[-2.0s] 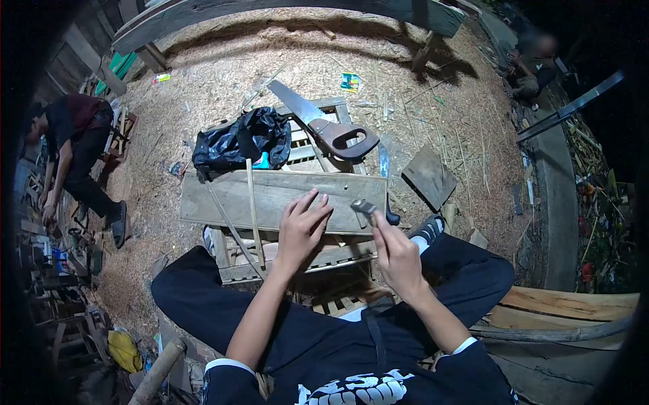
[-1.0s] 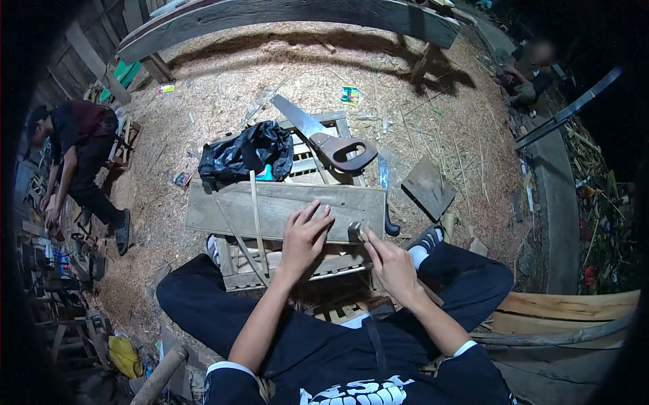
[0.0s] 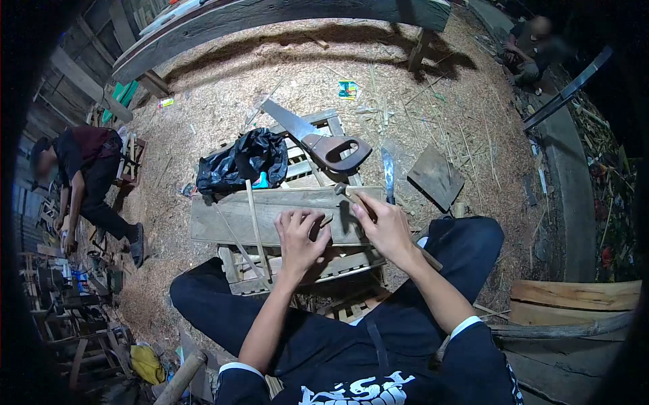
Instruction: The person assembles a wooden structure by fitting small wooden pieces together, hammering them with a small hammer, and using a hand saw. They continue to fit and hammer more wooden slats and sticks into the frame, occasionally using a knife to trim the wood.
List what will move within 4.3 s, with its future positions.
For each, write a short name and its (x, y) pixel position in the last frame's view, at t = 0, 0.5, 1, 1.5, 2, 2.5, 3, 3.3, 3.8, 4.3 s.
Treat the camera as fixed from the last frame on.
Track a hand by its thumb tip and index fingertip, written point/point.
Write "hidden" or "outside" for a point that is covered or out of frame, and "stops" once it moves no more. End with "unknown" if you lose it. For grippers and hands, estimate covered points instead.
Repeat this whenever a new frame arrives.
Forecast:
small hammer with wooden handle: (380, 221) (364, 219) (367, 229) (371, 229) (362, 233) (351, 241) (324, 233) (314, 224) (309, 227) (324, 237)
long thin bamboo stick: (238, 243) (238, 243) (238, 243) (238, 243) (238, 243) (238, 243) (248, 258) (248, 261) (211, 238) (305, 169)
small short wooden piece: (326, 222) (322, 219) (319, 221) (338, 226) (331, 240) hidden hidden hidden hidden hidden
left hand: (324, 224)/(321, 213) (320, 223)/(317, 214) (320, 225)/(315, 217) (337, 231)/(332, 223) (334, 244)/(331, 234) (300, 238)/(290, 225) (245, 245)/(240, 232) (241, 248)/(226, 234) (233, 258)/(203, 251) (297, 250)/(292, 235)
right hand: (356, 203)/(358, 188) (338, 207)/(336, 193) (344, 231)/(351, 222) (345, 225)/(352, 215) (334, 236)/(340, 223) (323, 245)/(331, 235) (314, 234)/(306, 214) (311, 229)/(296, 211) (298, 236)/(288, 215) (304, 221)/(305, 187)

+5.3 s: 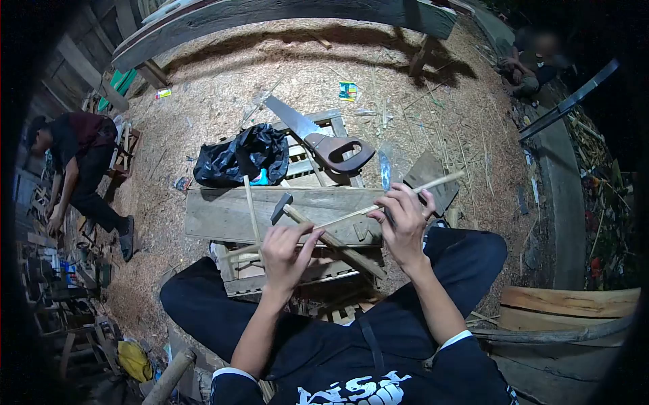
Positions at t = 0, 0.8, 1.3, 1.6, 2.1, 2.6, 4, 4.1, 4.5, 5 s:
long thin bamboo stick: (347, 217) (326, 216) (351, 209) (360, 218) (370, 216) (394, 211) (421, 218) (420, 221) (421, 239) (422, 239)
left hand: (315, 232)/(310, 223) (295, 222)/(291, 216) (280, 216)/(269, 205) (296, 226)/(280, 212) (300, 226)/(267, 192) (324, 235)/(323, 226) (351, 232)/(350, 223) stops
right hand: (372, 210)/(378, 199) (363, 212)/(367, 200) (386, 209)/(389, 199) (374, 222)/(377, 208) (381, 218)/(380, 208) (386, 218)/(381, 209) (401, 226)/(397, 215) (397, 229)/(391, 217) (389, 236)/(386, 226) (386, 236)/(386, 226)

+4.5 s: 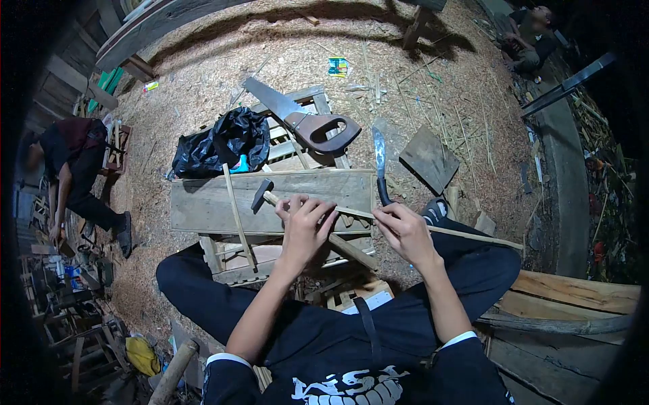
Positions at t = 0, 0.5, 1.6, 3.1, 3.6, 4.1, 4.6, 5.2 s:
small hammer with wooden handle: (322, 234) (322, 234) (322, 234) (280, 238) (267, 206) (215, 203) stops
long thin bamboo stick: (414, 225) (415, 225) (313, 182) (236, 214) (190, 264) (180, 258) stops
shorter flat bamboo slat: (237, 218) (237, 218) (237, 218) (237, 218) (237, 218) (228, 192) (233, 196) (231, 186)
left hand: (334, 212)/(332, 203) (334, 214)/(331, 205) (279, 212)/(280, 197) (241, 197)/(240, 181) (211, 244)/(211, 219) (195, 245)/(193, 225) (201, 244)/(198, 227) (209, 239)/(204, 220)
right hand: (378, 222)/(375, 211) (375, 222)/(375, 211) (319, 187)/(311, 164) (274, 247)/(273, 211) (258, 215)/(264, 189) (214, 202)/(219, 177) (243, 236)/(238, 207) (263, 229)/(262, 211)

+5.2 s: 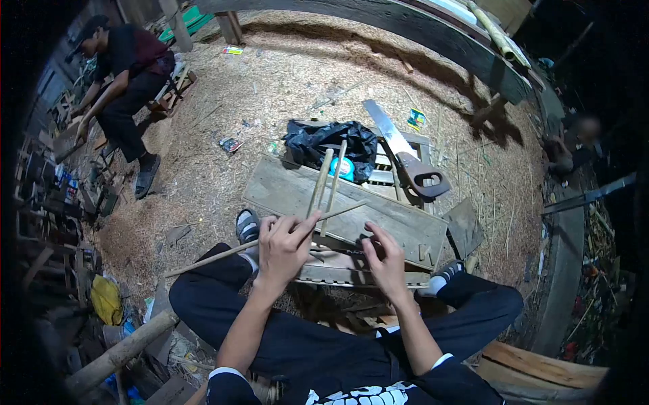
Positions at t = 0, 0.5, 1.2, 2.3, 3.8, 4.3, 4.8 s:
long thin bamboo stick: (269, 239) (348, 288) (350, 277) (357, 270) (354, 274) (379, 263) (395, 257)
small short wooden piece: (421, 252) (421, 252) (420, 250) (409, 240) (422, 248) (423, 248) (449, 241)
left hand: (309, 228)/(319, 208) (391, 264)/(398, 250) (402, 240)/(401, 232) (402, 235)/(406, 223) (394, 259)/(412, 238) (413, 245)/(433, 221) (452, 214)/(474, 194)
right hand: (365, 238)/(368, 222) (430, 253)/(434, 241) (421, 258)/(428, 243) (401, 266)/(403, 256) (421, 255)/(429, 241) (424, 252)/(429, 241) (449, 245)/(451, 234)

